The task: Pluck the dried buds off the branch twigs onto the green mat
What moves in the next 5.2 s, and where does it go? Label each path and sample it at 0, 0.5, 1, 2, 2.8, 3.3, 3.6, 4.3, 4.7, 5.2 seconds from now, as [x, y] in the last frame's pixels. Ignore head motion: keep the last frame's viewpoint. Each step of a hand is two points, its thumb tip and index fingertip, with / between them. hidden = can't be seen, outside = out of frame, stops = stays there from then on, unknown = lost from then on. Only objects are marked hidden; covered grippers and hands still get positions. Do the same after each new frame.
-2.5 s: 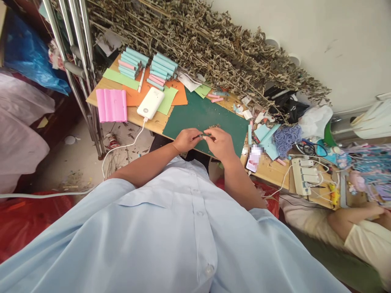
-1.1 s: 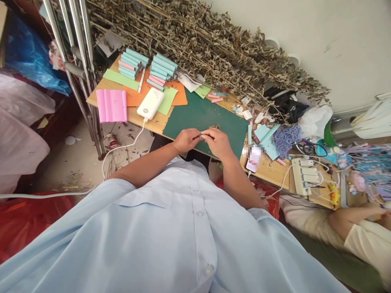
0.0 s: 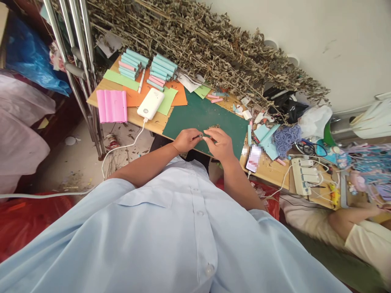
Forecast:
right hand: [205, 137]/[201, 134] [201, 139]/[200, 139] [200, 138]/[200, 139] [216, 136]/[214, 136] [214, 134]/[213, 133] [217, 137]/[215, 135] [219, 138]/[217, 133] [220, 139]/[221, 134] [219, 139]/[216, 138] [220, 137]/[219, 137]

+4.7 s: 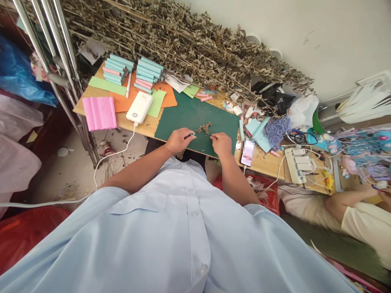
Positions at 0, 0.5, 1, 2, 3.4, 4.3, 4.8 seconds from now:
right hand: [212, 137]/[210, 136] [213, 135]/[212, 135] [197, 132]/[198, 130] [195, 136]/[194, 136] stops

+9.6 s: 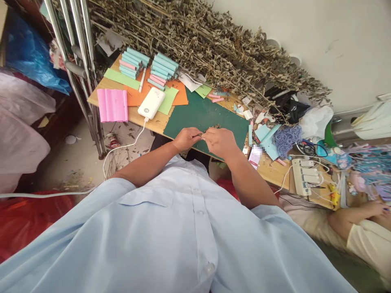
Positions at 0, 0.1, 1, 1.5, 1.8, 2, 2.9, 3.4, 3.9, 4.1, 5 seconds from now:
left hand: [204, 138]/[204, 138] [204, 138]/[204, 138] [201, 137]/[197, 141] [205, 138]/[203, 140] stops
right hand: [205, 138]/[203, 140] [205, 137]/[202, 140] [200, 136]/[198, 137] [204, 136]/[203, 138] [202, 136]/[203, 136] [203, 137]/[204, 136] [202, 138]/[203, 135] [202, 136]/[202, 137] [205, 138]/[200, 137] [204, 140]/[200, 140] [202, 139]/[198, 133]

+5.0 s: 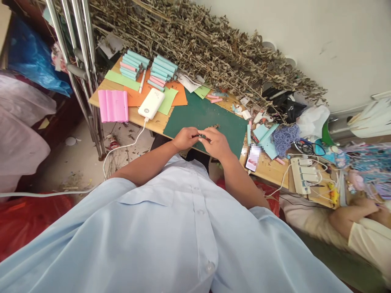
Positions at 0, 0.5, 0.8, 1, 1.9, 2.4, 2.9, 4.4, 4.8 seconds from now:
right hand: [201, 138]/[198, 133] [203, 137]/[199, 137] [203, 138]/[199, 135] [200, 139]/[196, 138] [201, 138]/[199, 137] [205, 143]/[203, 144] [202, 145]/[201, 146] [201, 138]/[200, 139] [205, 135]/[204, 135]

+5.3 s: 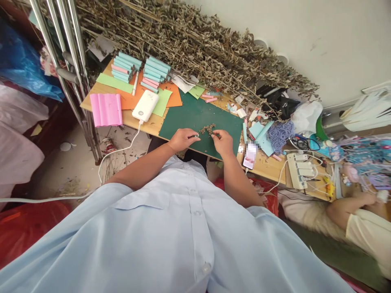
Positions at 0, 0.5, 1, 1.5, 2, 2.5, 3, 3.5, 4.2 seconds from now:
right hand: [213, 134]/[212, 132] [211, 134]/[209, 133] [213, 135]/[214, 133] [211, 136]/[210, 134] [215, 138]/[212, 131] [216, 134]/[214, 133] [201, 134]/[200, 134] [201, 137]/[197, 138] [198, 140]/[195, 140]

